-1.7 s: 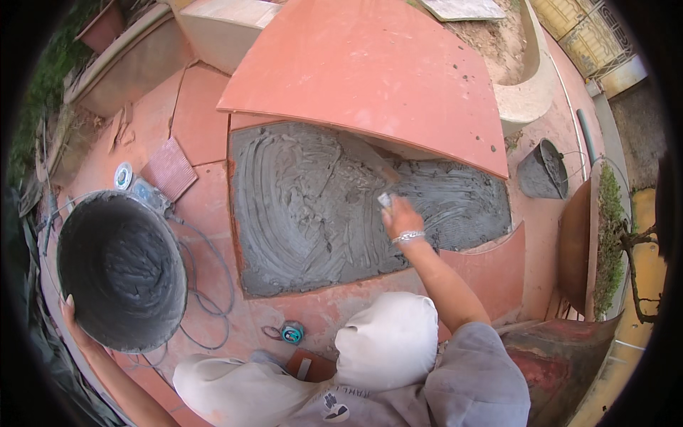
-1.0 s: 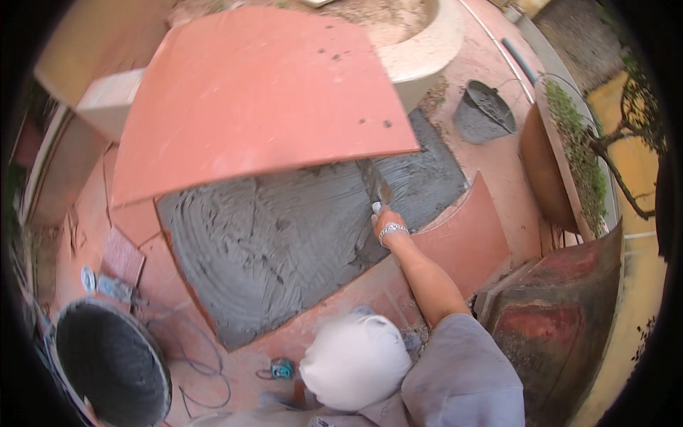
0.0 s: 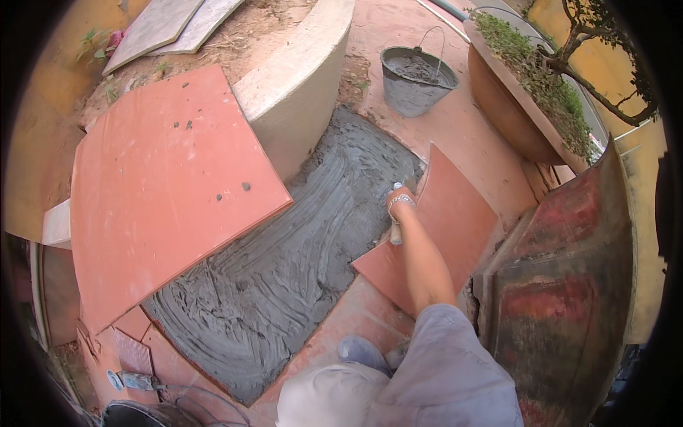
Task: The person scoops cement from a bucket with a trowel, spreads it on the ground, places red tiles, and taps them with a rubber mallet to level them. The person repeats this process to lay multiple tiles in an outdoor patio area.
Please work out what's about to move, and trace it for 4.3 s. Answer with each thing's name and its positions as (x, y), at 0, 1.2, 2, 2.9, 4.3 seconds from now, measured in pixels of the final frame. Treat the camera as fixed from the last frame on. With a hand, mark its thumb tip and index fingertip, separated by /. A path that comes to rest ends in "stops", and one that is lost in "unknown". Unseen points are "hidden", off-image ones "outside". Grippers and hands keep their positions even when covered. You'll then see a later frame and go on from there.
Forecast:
notched trowel with wooden handle: (397, 190) (376, 241) (367, 216) (378, 167) (278, 53)
large red tile: (171, 192) (171, 192) (171, 192) (171, 192) (157, 201)
right hand: (389, 196)/(395, 196) (382, 249)/(389, 241) (367, 228)/(375, 220) (362, 179)/(373, 181) (286, 140)/(296, 159)

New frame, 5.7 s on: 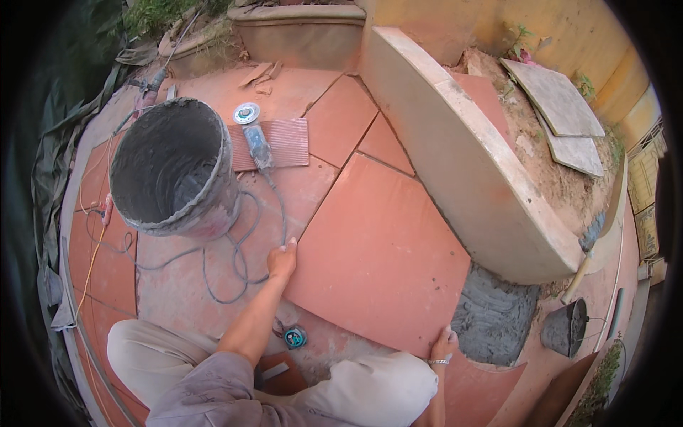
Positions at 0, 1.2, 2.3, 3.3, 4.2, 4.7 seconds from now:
left hand: (293, 240)/(290, 253) (302, 243)/(295, 247) (321, 236)/(312, 222) (348, 275)/(354, 230) (376, 271)/(377, 228) (373, 271)/(378, 228)
right hand: (449, 326)/(442, 338) (442, 321)/(443, 323) (440, 312)/(452, 305) (418, 331)/(433, 319) (416, 375)/(413, 377) (428, 287)/(430, 289)

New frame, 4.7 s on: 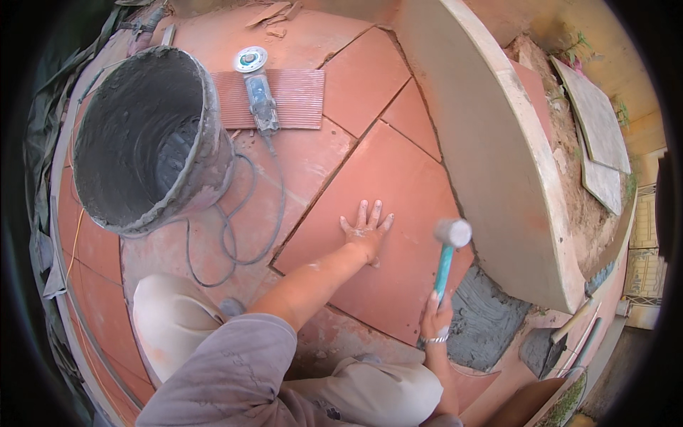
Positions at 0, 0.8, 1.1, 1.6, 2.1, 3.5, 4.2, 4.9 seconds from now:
rubber mallet with teal handle: (447, 256) (442, 207) (432, 200) (427, 217) (422, 244) (400, 268) (429, 234) (409, 292)
left hand: (377, 265)/(391, 216) (377, 264)/(391, 216) (377, 264)/(391, 216) (377, 265)/(391, 216) (375, 266)/(389, 215) (324, 321)/(333, 302) (326, 320)/(336, 301) (346, 312)/(377, 270)
right hand: (433, 295)/(433, 295) (426, 239)/(425, 245) (421, 232)/(421, 240) (417, 244)/(418, 253) (413, 273)/(413, 279) (388, 301)/(391, 305) (406, 273)/(406, 275) (393, 321)/(390, 325)

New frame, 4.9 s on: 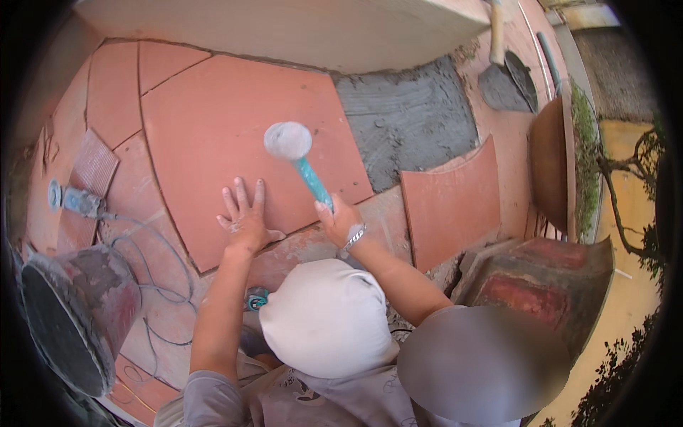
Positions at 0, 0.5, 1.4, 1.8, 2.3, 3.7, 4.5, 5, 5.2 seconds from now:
smaller red tile with curved edge: (454, 205) (454, 205) (454, 205) (454, 205) (454, 205) (454, 205) (473, 202) stops
rubber mallet with teal handle: (303, 165) (318, 181) (362, 155) (359, 152) hidden (298, 202) (322, 200) stops
left hand: (280, 239)/(258, 183) (294, 235)/(276, 180) (320, 221)/(301, 168) (321, 221)/(301, 168) (306, 191)/(275, 143) (239, 140)/(223, 133) (401, 202)/(393, 200) (407, 195)/(397, 193) (430, 196)/(420, 192)
right hand: (316, 204)/(327, 206) (331, 220)/(339, 219) (378, 189)/(386, 193) (376, 181)/(385, 187) (354, 150)/(360, 154) (311, 238)/(318, 241) (445, 241)/(457, 248) (445, 240)/(453, 253) (460, 240)/(460, 253)

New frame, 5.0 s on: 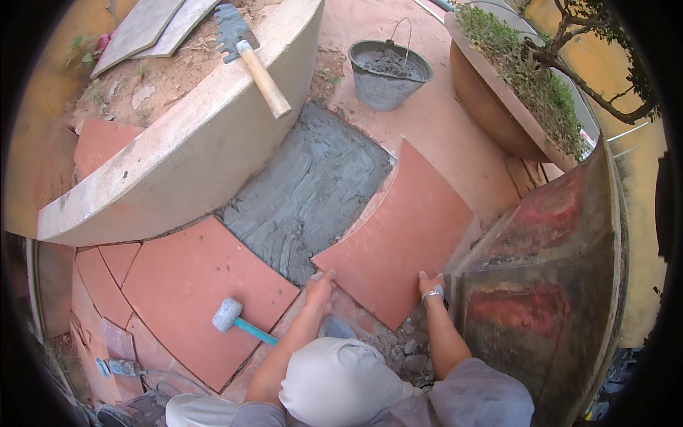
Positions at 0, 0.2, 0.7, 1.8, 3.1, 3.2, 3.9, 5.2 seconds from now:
smaller red tile with curved edge: (397, 237) (398, 238) (419, 222) (312, 192) stops
rubber mallet with teal handle: (241, 323) (241, 323) (241, 323) (241, 323) (241, 323) (241, 323) (254, 320) (323, 232)
left hand: (335, 270)/(333, 269) (345, 266)/(343, 263) (370, 259)/(364, 240) (230, 234)/(226, 230) (209, 239)/(207, 250) (207, 247)/(205, 258) (225, 281)/(216, 273) (278, 269)/(272, 249)
right hand: (421, 272)/(441, 275) (434, 265)/(446, 273) (444, 252)/(427, 248) (350, 217)/(346, 224) (333, 242)/(347, 252) (327, 248)/(341, 256) (275, 347)/(277, 335) (360, 256)/(362, 242)

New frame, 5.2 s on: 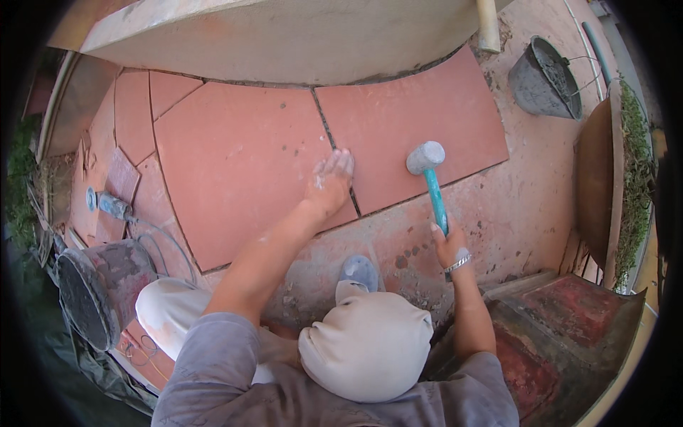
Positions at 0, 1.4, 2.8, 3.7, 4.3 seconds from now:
rubber mallet with teal handle: (431, 181) (450, 159) (481, 141) (479, 148) (437, 175)
left hand: (346, 183)/(351, 159) (379, 209)/(380, 165) (385, 207)/(384, 155) (386, 205)/(388, 156) (370, 186)/(379, 156)
right hand: (435, 223)/(444, 210) (433, 200)/(436, 205) (460, 171)/(461, 181) (464, 176)/(466, 185) (434, 210)/(440, 216)

